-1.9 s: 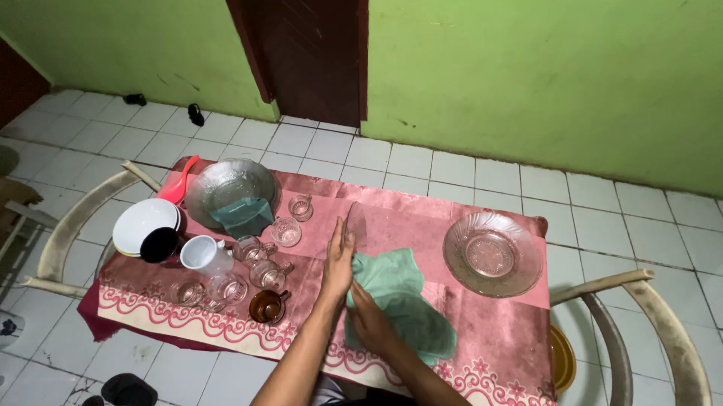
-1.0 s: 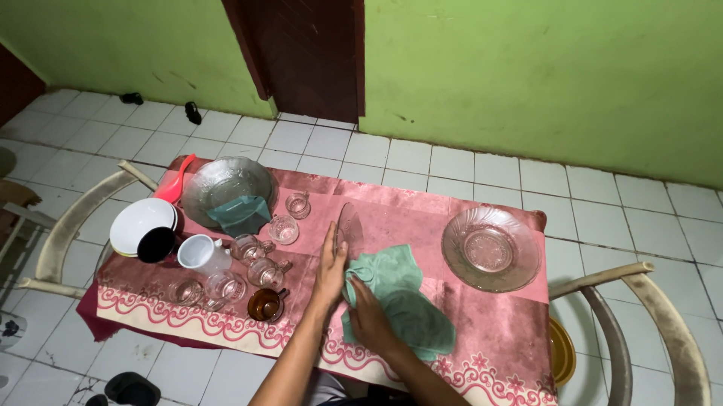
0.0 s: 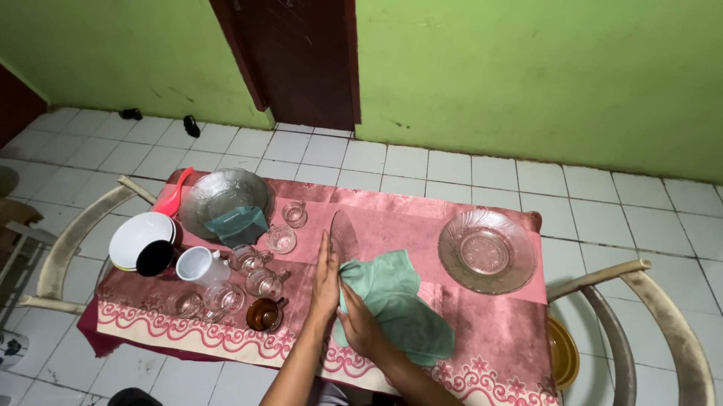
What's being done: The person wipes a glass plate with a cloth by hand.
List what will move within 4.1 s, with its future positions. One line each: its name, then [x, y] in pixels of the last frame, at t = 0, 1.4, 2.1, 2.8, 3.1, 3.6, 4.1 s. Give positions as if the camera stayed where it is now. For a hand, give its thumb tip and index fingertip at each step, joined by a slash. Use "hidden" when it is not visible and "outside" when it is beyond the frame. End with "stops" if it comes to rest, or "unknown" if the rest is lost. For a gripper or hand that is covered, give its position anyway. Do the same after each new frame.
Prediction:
left hand: [333, 255]/[323, 233] [331, 245]/[329, 230] [342, 259]/[321, 234] [336, 248]/[324, 229] [353, 263]/[318, 236] [332, 252]/[318, 230] [320, 253]/[312, 241]

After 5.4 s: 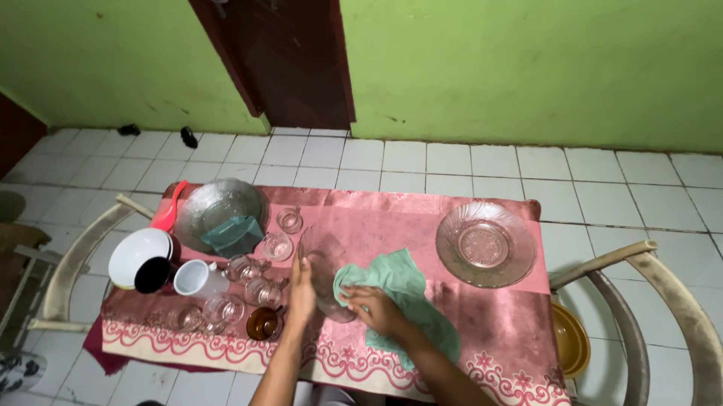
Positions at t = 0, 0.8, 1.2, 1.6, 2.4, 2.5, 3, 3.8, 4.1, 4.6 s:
clear glass plate: [328, 273] [457, 248] [478, 247] [478, 249] [518, 269] [516, 276] [477, 245] stops
clear glass plate: [220, 215] [220, 215] [220, 215] [220, 215] [220, 215] [220, 215] [220, 215] [218, 212] [217, 215] [200, 207]
large light green cloth: [400, 300] [398, 315] [398, 315] [398, 315] [398, 315] [398, 315] [381, 315] [406, 306] [414, 309] [413, 316]
small teal cloth: [233, 236] [233, 236] [233, 236] [233, 236] [233, 236] [233, 236] [233, 236] [233, 236] [203, 234] [180, 222]
left hand: [302, 258]/[300, 250] [418, 230]/[422, 220] [441, 238]/[439, 233] [440, 239]/[438, 235] [435, 251]/[434, 234] [404, 249]/[405, 236] [198, 214]/[198, 208] [169, 223]/[164, 224] [163, 227]/[166, 231] [141, 209]/[142, 205]
right hand: [355, 309]/[342, 299] [517, 265]/[522, 249] [544, 252]/[551, 242] [540, 250]/[548, 240] [560, 294]/[568, 291] [546, 301]/[558, 294] [292, 304]/[298, 276] [339, 280]/[342, 264] [344, 281]/[347, 265] [344, 284]/[348, 268]

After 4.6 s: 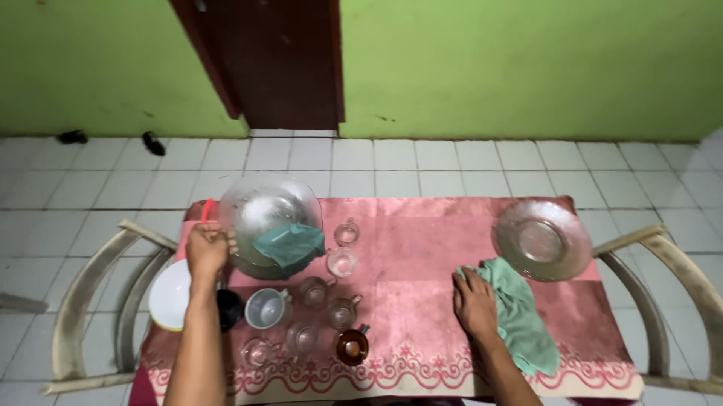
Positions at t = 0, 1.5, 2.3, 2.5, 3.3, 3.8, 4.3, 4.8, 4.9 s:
clear glass plate: [270, 223] [457, 283] [441, 280] [445, 275] [437, 282] [426, 281] [433, 279] [430, 273] [429, 273]
small teal cloth: [289, 244] [451, 266] [453, 317] [455, 307] [455, 319] [438, 316] [451, 324] [440, 325] [441, 323]
left hand: [222, 232]/[221, 227] [452, 284]/[446, 271] [452, 290]/[433, 261] [457, 287]/[439, 258] [451, 289]/[428, 260] [431, 278]/[407, 256] [451, 289]/[420, 258] [437, 275]/[418, 248] [433, 274]/[416, 248]
right hand: [456, 289]/[458, 273] [462, 278]/[446, 266] [467, 323]/[444, 301] [461, 328]/[447, 302] [448, 331]/[449, 303] [439, 341]/[437, 312] [445, 331]/[442, 303] [429, 333]/[430, 303] [433, 334]/[434, 302]

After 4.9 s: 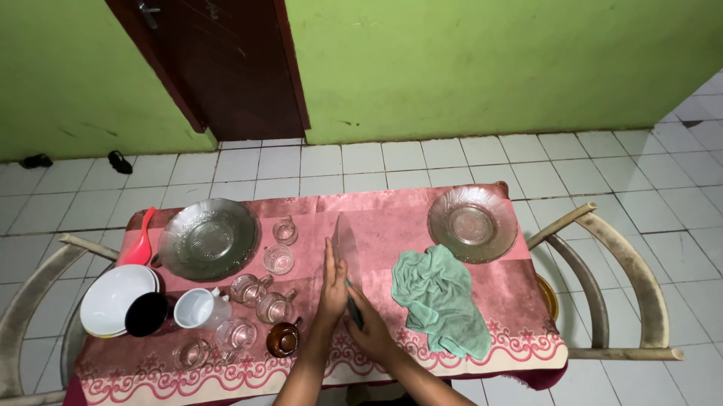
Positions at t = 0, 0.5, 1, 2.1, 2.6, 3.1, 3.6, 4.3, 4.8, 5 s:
small teal cloth: [354, 308] [349, 284] [351, 301] [357, 293] [359, 295] [360, 290] [353, 284] [347, 291] [356, 293] [346, 287]
left hand: [342, 261]/[328, 238] [341, 266]/[323, 247] [337, 265]/[324, 243] [336, 259]/[327, 240] [349, 270]/[333, 244] [340, 265]/[331, 240] [337, 264]/[325, 240] [335, 267]/[327, 243] [347, 274]/[331, 246] [338, 273]/[330, 248]
right hand: [349, 320]/[349, 288] [352, 313]/[349, 291] [352, 320]/[353, 294] [346, 317]/[346, 293] [353, 310]/[350, 290] [350, 322]/[348, 294] [355, 305]/[345, 294] [347, 328]/[346, 295] [356, 313]/[350, 292] [349, 321]/[347, 295]

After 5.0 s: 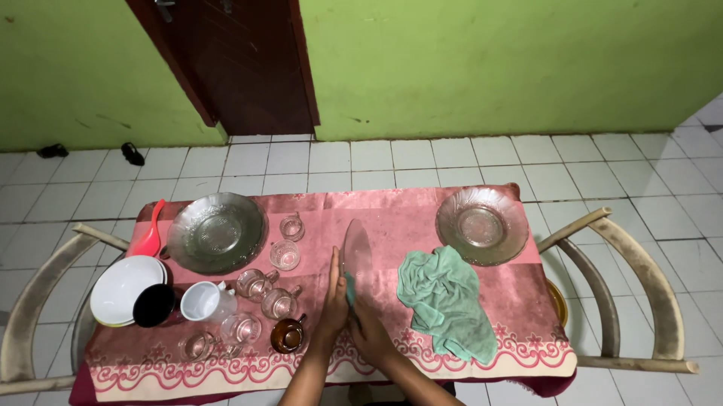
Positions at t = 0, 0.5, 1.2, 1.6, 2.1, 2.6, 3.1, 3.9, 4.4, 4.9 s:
small teal cloth: [349, 288] [351, 294] [349, 294] [356, 302] [349, 288] [355, 290] [364, 273] [398, 248] [358, 241] [370, 269]
left hand: [341, 274]/[334, 248] [338, 272]/[332, 249] [344, 275]/[329, 248] [348, 272]/[334, 247] [343, 279]/[330, 255] [341, 271]/[333, 251] [347, 270]/[338, 245] [330, 263]/[333, 257] [342, 274]/[343, 264] [338, 272]/[341, 262]
right hand: [352, 322]/[350, 296] [355, 330]/[352, 301] [353, 324]/[349, 303] [352, 325]/[349, 302] [354, 318]/[352, 298] [354, 328]/[360, 302] [364, 290]/[360, 274] [405, 248]/[398, 242] [375, 259]/[364, 242] [365, 293]/[368, 267]

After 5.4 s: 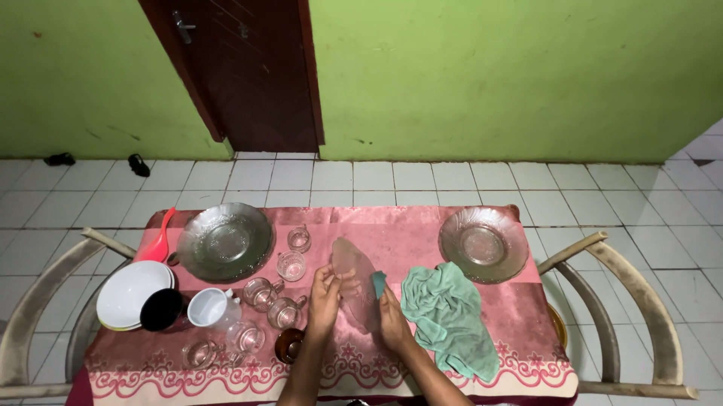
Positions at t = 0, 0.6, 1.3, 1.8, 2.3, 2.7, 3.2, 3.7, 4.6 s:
clear glass plate: [357, 284] [351, 287] [351, 279] [350, 283] [349, 282] [344, 285] stops
small teal cloth: [378, 285] [365, 287] [366, 289] [362, 271] [347, 256] [362, 280] [368, 279] [349, 263] [367, 284]
left hand: [336, 275]/[339, 268] [325, 272]/[339, 263] [332, 271]/[343, 261] [332, 270]/[341, 267] [333, 277]/[335, 262] [324, 267]/[328, 260] [322, 266]/[336, 263] [319, 266]/[330, 263] [314, 266]/[325, 262]
right hand: [384, 294]/[378, 278] [366, 295]/[364, 286] [367, 297]/[366, 275] [358, 294]/[359, 266] [348, 283]/[336, 256] [359, 303]/[359, 278] [366, 297]/[367, 276] [353, 289]/[347, 265] [362, 304]/[363, 282]

